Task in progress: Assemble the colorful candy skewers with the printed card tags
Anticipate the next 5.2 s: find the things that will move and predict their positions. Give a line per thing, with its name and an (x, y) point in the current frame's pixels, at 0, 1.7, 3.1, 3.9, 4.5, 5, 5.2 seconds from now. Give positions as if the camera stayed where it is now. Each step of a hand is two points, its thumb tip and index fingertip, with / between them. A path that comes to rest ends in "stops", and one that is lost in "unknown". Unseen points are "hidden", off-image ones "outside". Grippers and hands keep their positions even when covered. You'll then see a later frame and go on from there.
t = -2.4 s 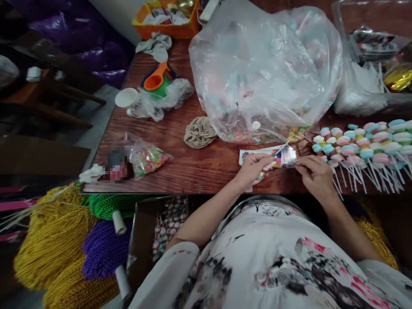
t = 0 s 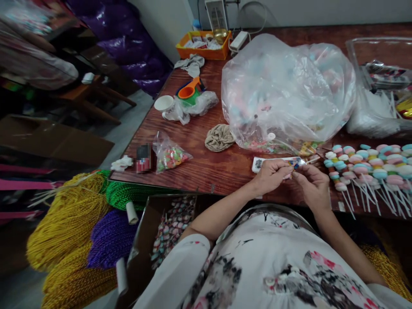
wrapped candy skewer: (288, 173) (274, 197) hidden hidden hidden hidden hidden
pastel marshmallow skewer: hidden hidden hidden hidden (388, 169) (334, 168) (330, 166)
left hand: (295, 169)/(288, 180) (273, 181)/(256, 134) (277, 171)/(277, 173) (282, 164)/(283, 166) (282, 162)/(285, 163) (285, 163)/(282, 164) (285, 165)/(283, 165)
right hand: (293, 175)/(295, 172) (265, 177)/(264, 178) (310, 181)/(305, 172) (306, 181)/(296, 175) (394, 176)/(389, 170) (367, 172)/(367, 166) (361, 169)/(361, 163)

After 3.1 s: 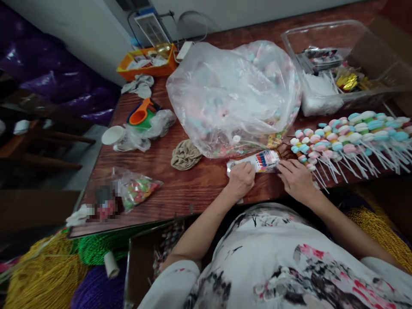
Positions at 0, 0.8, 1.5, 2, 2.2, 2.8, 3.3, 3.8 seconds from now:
pastel marshmallow skewer: hidden hidden (334, 145) (291, 158) (287, 157) (288, 164) (277, 168) (276, 171)
clear printed candy wrapper: (259, 162) (260, 158) (258, 162) (257, 164) (254, 164) (254, 164) (253, 164) (246, 168)
left hand: (251, 172)/(252, 174) (253, 165)/(255, 166) (252, 163)/(255, 164) (254, 164)/(252, 165) (254, 165)/(253, 167) (256, 168)/(256, 168) (261, 173)/(260, 172) (272, 186)/(268, 176)
right hand: (281, 174)/(275, 166) (276, 175)/(267, 172) (341, 151)/(335, 147) (316, 154)/(314, 150) (311, 153)/(309, 148) (321, 160)/(318, 158) (306, 172)/(302, 169) (304, 171)/(299, 170)

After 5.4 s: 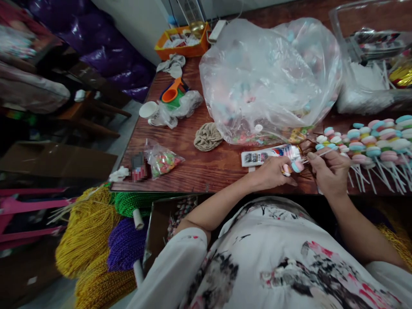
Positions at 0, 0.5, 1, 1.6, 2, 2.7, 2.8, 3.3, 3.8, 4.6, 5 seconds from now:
pastel marshmallow skewer: (292, 167) (292, 160) (296, 159) (294, 163) (290, 163) (286, 170) (287, 171) (282, 167) (273, 158) (263, 160) (266, 153)
clear printed candy wrapper: (269, 154) (269, 154) (269, 154) (269, 154) (269, 154) (269, 154) (269, 154) (283, 154) (245, 137) (246, 137) (249, 137)
left hand: (298, 185)/(296, 169) (283, 191)/(283, 172) (275, 163)/(276, 159) (291, 173)/(278, 165) (293, 177)/(284, 166) (295, 194)/(283, 185) (294, 194)/(283, 186) (274, 169)/(279, 159) (264, 128)/(269, 131) (245, 131)/(259, 147) (253, 132)/(259, 142)
right hand: (309, 155)/(310, 163) (325, 152)/(319, 153) (328, 147)/(331, 163) (325, 152)/(321, 157) (320, 155)/(315, 156) unknown

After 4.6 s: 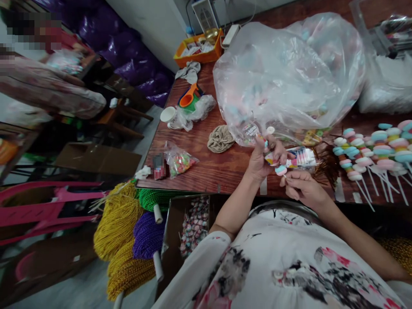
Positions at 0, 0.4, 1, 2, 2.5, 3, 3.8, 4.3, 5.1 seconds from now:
pastel marshmallow skewer: (276, 163) (278, 155) (271, 166) (274, 155) (271, 157) (274, 155) (283, 160) (280, 173) (276, 180)
clear printed candy wrapper: (259, 140) (261, 139) (259, 148) (265, 138) (261, 141) (263, 141) (275, 159) (255, 169) (251, 175)
left hand: (258, 134)/(272, 149) (265, 135)/(271, 144) (246, 131)/(259, 150) (277, 139)/(275, 153) (265, 131)/(271, 139) (270, 139)/(277, 151) (278, 170)/(275, 147) (283, 181)/(278, 177) (274, 183)/(274, 181)
right hand: (285, 181)/(281, 187) (290, 174)/(285, 171) (281, 181)/(277, 186) (280, 173)/(279, 180) (280, 173)/(279, 181) (282, 169)/(280, 176) (294, 172)/(299, 184) (299, 180)/(297, 182) (287, 182)/(287, 187)

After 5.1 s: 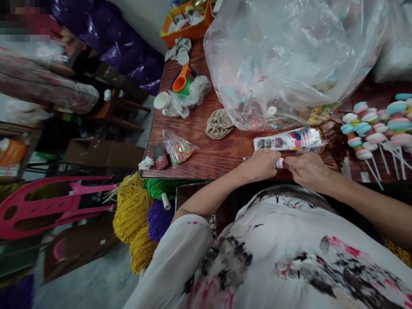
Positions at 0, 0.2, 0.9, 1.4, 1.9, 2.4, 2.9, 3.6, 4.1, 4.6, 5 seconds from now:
pastel marshmallow skewer: (278, 163) (279, 156) (268, 155) (269, 156) (271, 161) (298, 128) (303, 126) (300, 156) (291, 159) (292, 160) (311, 165)
clear printed candy wrapper: (251, 159) (249, 145) (246, 141) (244, 143) (243, 144) (237, 141) (249, 131) (243, 135) (247, 140) stops
left hand: (276, 167)/(277, 164) (279, 165)/(280, 156) (233, 123)/(249, 141) (248, 130)/(253, 147) (223, 119)/(238, 138) (209, 122)/(233, 137) (231, 114)/(249, 135) (225, 119)/(237, 129) (230, 118)/(244, 132) (227, 120)/(245, 131) (232, 123)/(247, 134)
right hand: (289, 165)/(290, 170) (285, 159)/(287, 167) (282, 168)/(283, 177) (289, 167)/(284, 168) (293, 174)/(284, 170) (288, 161)/(290, 160) (269, 152)/(279, 154) (316, 177)/(310, 171) (314, 178)/(305, 171) (314, 179)/(306, 171) (350, 173)/(342, 175)

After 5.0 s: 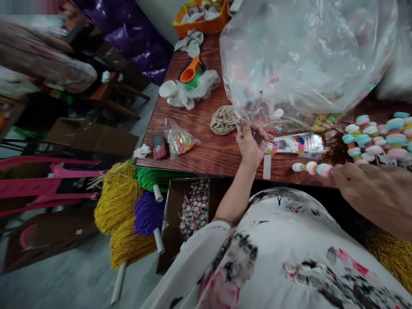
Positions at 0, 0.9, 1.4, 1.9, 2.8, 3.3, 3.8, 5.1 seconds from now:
pastel marshmallow skewer: (313, 169) (304, 171) (305, 156) (301, 161) (286, 161) (285, 156) (283, 156) (280, 154)
clear printed candy wrapper: (257, 136) (258, 145) (257, 141) (256, 139) (267, 140) (264, 139) (265, 138) (268, 138)
left hand: (243, 119)/(255, 132) (242, 125)/(257, 139) (238, 123)/(254, 135) (237, 123)/(252, 133) (259, 125)/(275, 142) (255, 124)/(272, 140) (257, 125)/(270, 136) (262, 124)/(273, 139)
right hand: (351, 179)/(343, 181) (334, 153)/(340, 163) (342, 175)/(331, 166) (322, 183)/(319, 175) (301, 180)/(296, 182) (304, 177)/(298, 167) (305, 178)/(295, 168) (298, 171)/(292, 166)

